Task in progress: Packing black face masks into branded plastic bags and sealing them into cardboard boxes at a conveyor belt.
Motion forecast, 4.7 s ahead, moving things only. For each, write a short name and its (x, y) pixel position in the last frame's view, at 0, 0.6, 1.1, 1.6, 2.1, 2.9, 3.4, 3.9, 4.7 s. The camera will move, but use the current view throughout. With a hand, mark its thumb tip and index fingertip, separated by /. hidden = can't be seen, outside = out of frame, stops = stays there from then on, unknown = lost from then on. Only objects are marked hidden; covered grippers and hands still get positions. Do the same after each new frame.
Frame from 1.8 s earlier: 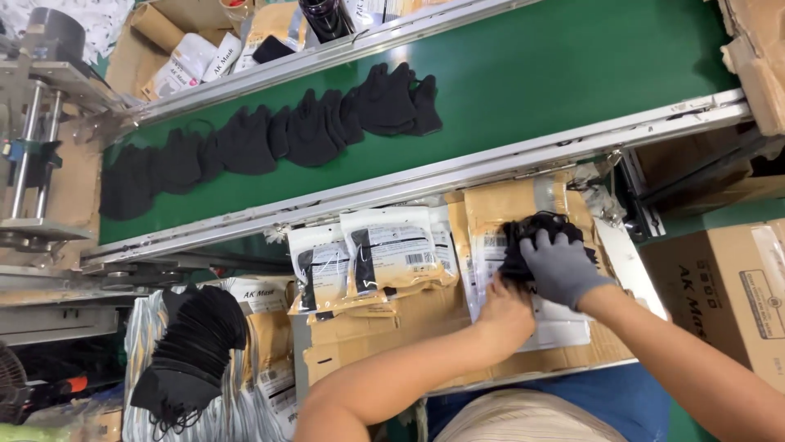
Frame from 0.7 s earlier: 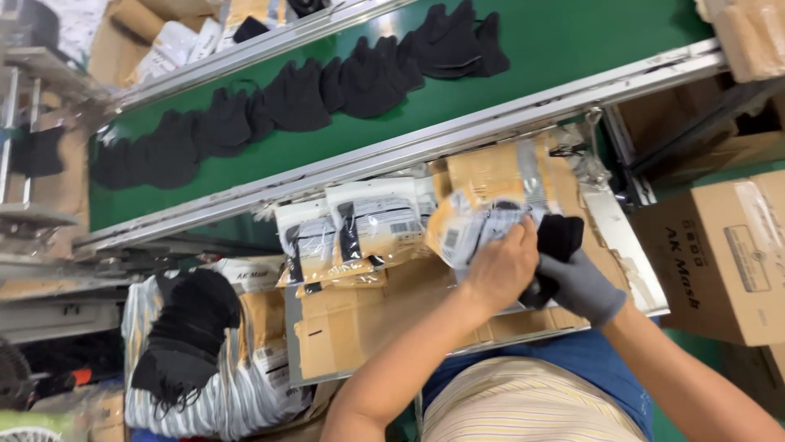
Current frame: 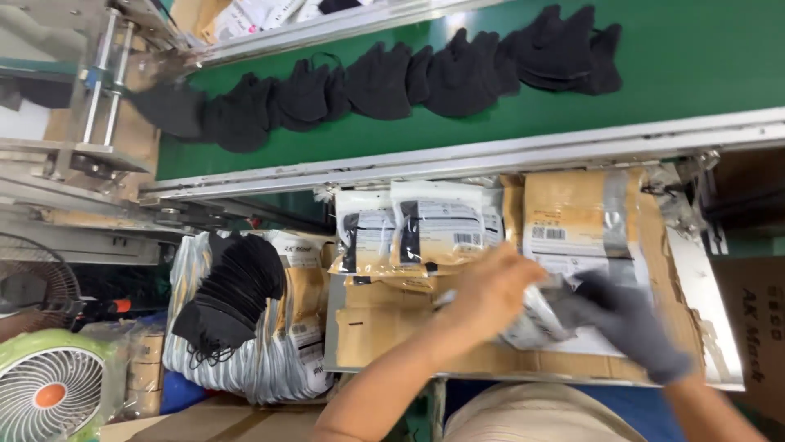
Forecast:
stack of black masks: (491, 68) (491, 68) (491, 68) (557, 38) (552, 69) (577, 231) (576, 224) (598, 238) (664, 301)
AK Mask plastic bag: (515, 313) (387, 230) (382, 224) stops
AK Mask plastic bag: (580, 236) (580, 236) (580, 236) (580, 236) (580, 236) (580, 236) (580, 236) (577, 255) (582, 260)
left hand: (545, 291)/(557, 288) (356, 200)/(332, 180) (411, 121)/(383, 73) (459, 74)/(456, 40) (475, 82)/(468, 62) (557, 278)/(562, 174) (557, 251)/(561, 174) (554, 299)/(567, 280) (615, 299)/(627, 270)
right hand: (568, 322)/(566, 299) (511, 307)/(508, 294) (706, 61)/(733, 39) (619, 21)/(638, 7) (574, 74)/(587, 52) (568, 271)/(607, 183) (578, 245)/(580, 198) (597, 269)/(589, 224) (641, 304)/(633, 284)

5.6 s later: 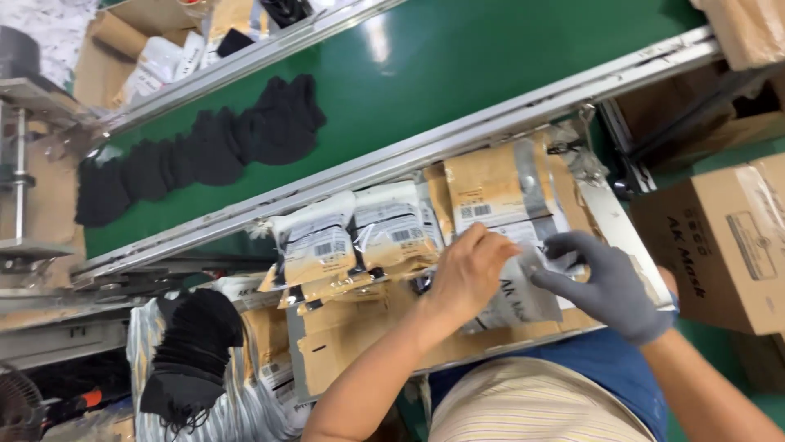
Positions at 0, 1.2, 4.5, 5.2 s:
AK Mask plastic bag: (497, 292) hidden (341, 225) (341, 225)
sealed AK Mask cardboard box: (724, 248) outside hidden hidden
open AK Mask cardboard box: hidden hidden outside (720, 262)
left hand: (515, 258)/(524, 255) (759, 188)/(741, 160) (711, 261)/(719, 228) (302, 222)/(291, 195)
right hand: (530, 278)/(535, 266) (771, 355)/(723, 356) outside (691, 165)/(737, 164)

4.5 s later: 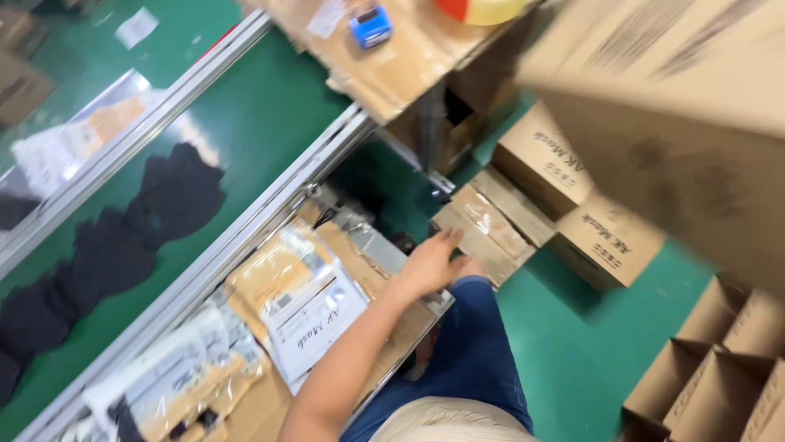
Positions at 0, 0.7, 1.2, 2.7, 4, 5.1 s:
stack of black masks: (129, 233) (129, 233) (182, 217) (248, 312) (281, 270) (320, 350)
AK Mask plastic bag: (298, 304) (298, 304) (298, 304) (298, 304) (308, 301) (275, 405)
open AK Mask cardboard box: (669, 117) (508, 235) hidden (502, 218) stops
left hand: (463, 259)/(458, 233) (104, 437)/(87, 415) (104, 340)/(48, 318) (266, 340)/(182, 285) (325, 332)/(332, 307) (320, 376)/(300, 347)
right hand: (720, 223)/(726, 215) (438, 187)/(463, 173) (254, 157)/(276, 126) (299, 317)/(262, 270) (322, 276)/(280, 251) (379, 371)/(358, 347)

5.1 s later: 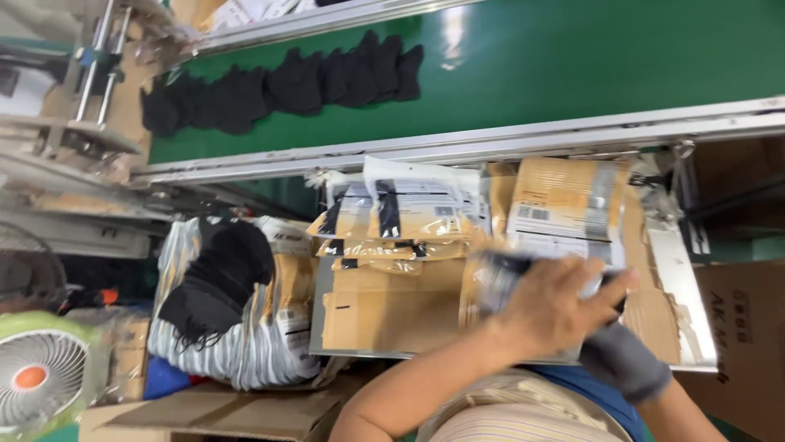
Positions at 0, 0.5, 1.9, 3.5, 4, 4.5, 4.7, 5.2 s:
stack of black masks: (300, 83) (300, 83) (300, 83) (300, 83) (300, 83) (300, 83) (479, 93) (481, 89)
bunch of filled mask bags: (402, 217) (402, 217) (404, 191) outside hidden hidden hidden hidden
left hand: (611, 316)/(619, 278) (548, 262)/(548, 258) (385, 216)/(350, 162) (566, 153)/(567, 133) (269, 125)/(245, 106) (304, 104)/(302, 86) (323, 77)/(321, 47) (385, 105)/(386, 77)
right hand: (569, 343)/(560, 306) (576, 274)/(574, 255) (470, 226)/(464, 195) outside unknown

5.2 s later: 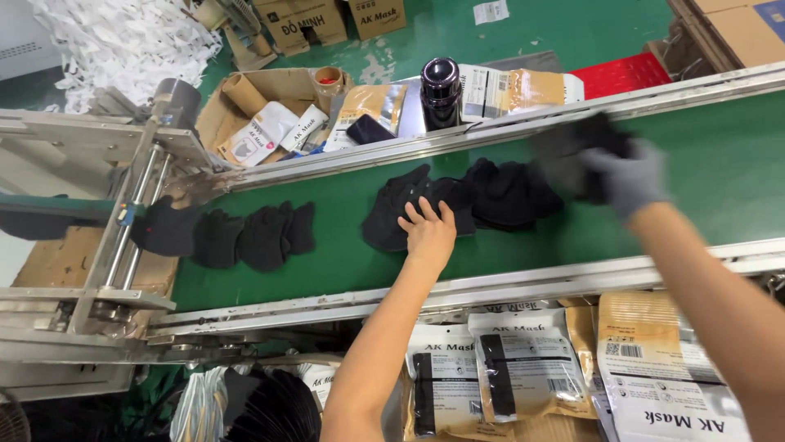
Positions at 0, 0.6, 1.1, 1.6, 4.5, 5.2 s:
stack of black masks: (503, 190) (527, 200) (628, 280) (625, 335) (626, 364) hidden
AK Mask plastic bag: (656, 366) (656, 366) (656, 366) (656, 366) (623, 406) outside
left hand: (442, 229)/(441, 201) (447, 228)/(446, 192) (713, 386)/(629, 291) (699, 427)/(683, 306) (743, 420)/(741, 405) outside
right hand: (587, 153)/(596, 141) (567, 208)/(573, 186) (705, 348)/(727, 283) (667, 396)/(705, 295) unknown

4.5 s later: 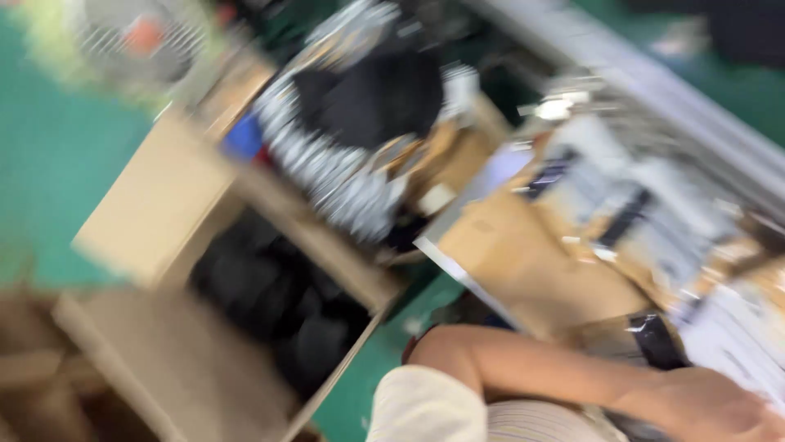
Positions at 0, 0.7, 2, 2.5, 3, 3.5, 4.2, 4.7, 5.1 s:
stack of black masks: outside outside outside outside (676, 67) (720, 95) outside (716, 333) (731, 327)
AK Mask plastic bag: (638, 350) (685, 414) (593, 203) stops
left hand: (747, 436)/(759, 430) outside/(782, 401) (584, 36)/outside outside (590, 20)/outside (748, 140)/outside outside (716, 372)/outside (714, 355)/outside

